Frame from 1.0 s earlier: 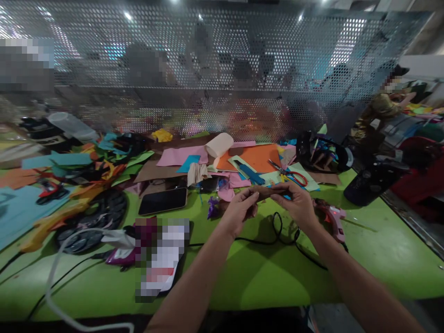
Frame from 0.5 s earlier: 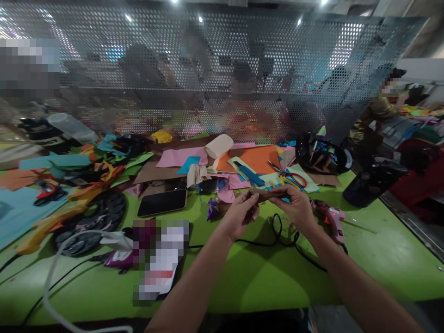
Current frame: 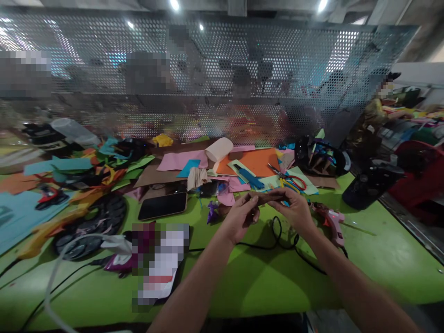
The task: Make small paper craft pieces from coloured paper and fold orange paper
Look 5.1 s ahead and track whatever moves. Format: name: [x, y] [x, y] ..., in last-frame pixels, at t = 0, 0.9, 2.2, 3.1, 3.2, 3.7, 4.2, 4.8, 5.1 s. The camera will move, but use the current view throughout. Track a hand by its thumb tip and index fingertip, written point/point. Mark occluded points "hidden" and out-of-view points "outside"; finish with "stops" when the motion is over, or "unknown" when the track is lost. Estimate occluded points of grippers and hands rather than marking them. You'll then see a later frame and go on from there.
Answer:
brown paper cone: [266, 197] [265, 198] [262, 198] [264, 198] [264, 198] [265, 198] [262, 197] [262, 192] [261, 189]
left hand: [261, 198]/[258, 200] [260, 197]/[256, 200] [257, 194]/[254, 199] [263, 198]/[264, 199] [262, 197]/[263, 199] [262, 197]/[259, 203] [264, 202]/[264, 201] [254, 192]/[249, 197] [268, 200]/[267, 193]
right hand: [268, 202]/[270, 195] [270, 202]/[271, 197] [269, 202]/[270, 198] [271, 201]/[271, 197] [269, 202]/[269, 197] [269, 202]/[267, 198] [270, 202]/[269, 196] [274, 197]/[273, 190] [275, 195]/[272, 186]

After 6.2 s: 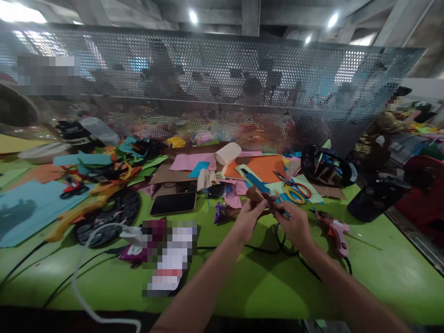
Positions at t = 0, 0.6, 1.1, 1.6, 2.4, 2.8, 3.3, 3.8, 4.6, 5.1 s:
brown paper cone: [257, 196] [253, 192] [251, 190] [258, 192] [270, 193] [270, 192] [272, 192] [272, 194] [270, 197] [268, 194]
left hand: [268, 200]/[267, 196] [262, 200]/[261, 197] [256, 194]/[260, 191] [255, 191]/[260, 200] [265, 202]/[264, 208] [265, 200]/[263, 209] [261, 200]/[261, 205] [262, 202]/[263, 206] [269, 204]/[273, 200] [272, 208]/[273, 197]

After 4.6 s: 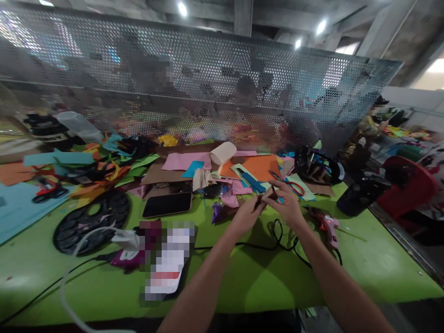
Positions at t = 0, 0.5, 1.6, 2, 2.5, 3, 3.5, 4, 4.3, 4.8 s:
brown paper cone: [267, 195] [265, 193] [253, 191] [253, 189] [252, 188] [255, 190] stops
scissors with yellow and red handles: [290, 185] [290, 185] [290, 182] [287, 184] [286, 193] [280, 206] stops
left hand: [266, 202]/[269, 198] [269, 206]/[269, 196] [262, 199]/[257, 182] [261, 196]/[259, 183] [259, 195]/[259, 188] [263, 198]/[261, 190] [264, 199]/[262, 195] [263, 200]/[262, 195] [262, 199]/[260, 197] [259, 197]/[260, 191]
right hand: [264, 197]/[265, 201] [266, 199]/[268, 186] [290, 185]/[289, 173] [284, 186]/[279, 178] [281, 205]/[275, 194] [271, 213]/[265, 203] [272, 212]/[268, 203] [273, 212]/[270, 205] stops

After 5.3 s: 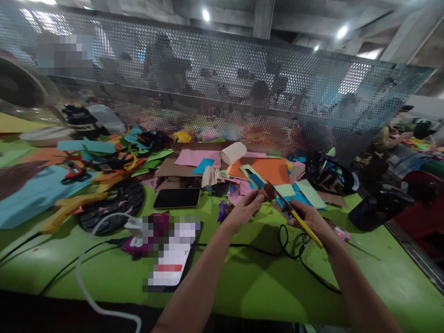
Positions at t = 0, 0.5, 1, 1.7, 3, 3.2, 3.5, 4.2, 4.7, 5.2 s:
scissors with yellow and red handles: [292, 212] [292, 212] [293, 213] [293, 215] [295, 186] [294, 187] [300, 190] stops
left hand: [264, 196]/[264, 200] [262, 193]/[264, 201] [260, 192]/[265, 202] [257, 192]/[259, 203] [256, 190]/[261, 202] [256, 188]/[261, 198] [261, 191]/[263, 196] [266, 195]/[267, 198] unknown
right hand: [285, 222]/[284, 213] [284, 222]/[283, 213] [284, 222]/[284, 213] [285, 224]/[284, 216] [299, 186]/[294, 181] [291, 181]/[286, 177] [263, 202]/[264, 197] [270, 200]/[268, 203] [269, 201]/[271, 197] [271, 199]/[273, 198]

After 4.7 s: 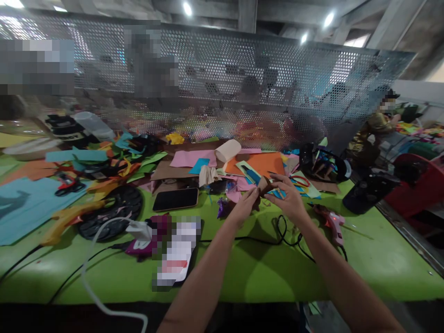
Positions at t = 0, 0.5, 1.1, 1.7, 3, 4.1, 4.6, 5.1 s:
shiny purple craft piece: [223, 207] [223, 207] [223, 207] [223, 207] [223, 207] hidden [225, 208] [235, 199]
right hand: [265, 193]/[267, 190] [267, 192]/[269, 191] [284, 182]/[285, 175] [281, 185]/[282, 176] [244, 327]/[234, 311] [319, 316]/[301, 293] [255, 217]/[243, 201] [246, 197]/[244, 191]

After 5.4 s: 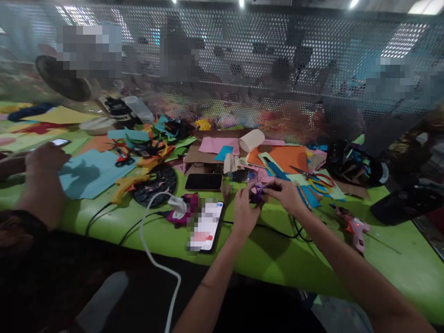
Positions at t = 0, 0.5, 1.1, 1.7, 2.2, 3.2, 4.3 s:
shiny purple craft piece: [258, 192] [251, 191] [250, 188] [235, 187] stops
orange paper in plastic sleeve: [286, 158] [286, 158] [286, 158] [286, 158] [286, 158] [285, 159] [297, 138]
pale green paper with blue strips: [273, 167] [273, 167] [273, 167] [271, 167] [268, 166] [252, 162] [252, 162]
left hand: [260, 200]/[255, 184] [258, 193]/[256, 195] [246, 197]/[241, 190] [257, 213]/[261, 209] [264, 219]/[268, 219] [268, 224]/[271, 225] [265, 221]/[269, 221]
right hand: [263, 190]/[265, 190] [259, 195]/[259, 196] [253, 187]/[257, 187] [274, 170]/[271, 166] [274, 176]/[273, 167] [299, 160]/[307, 160] [315, 125]/[317, 124]

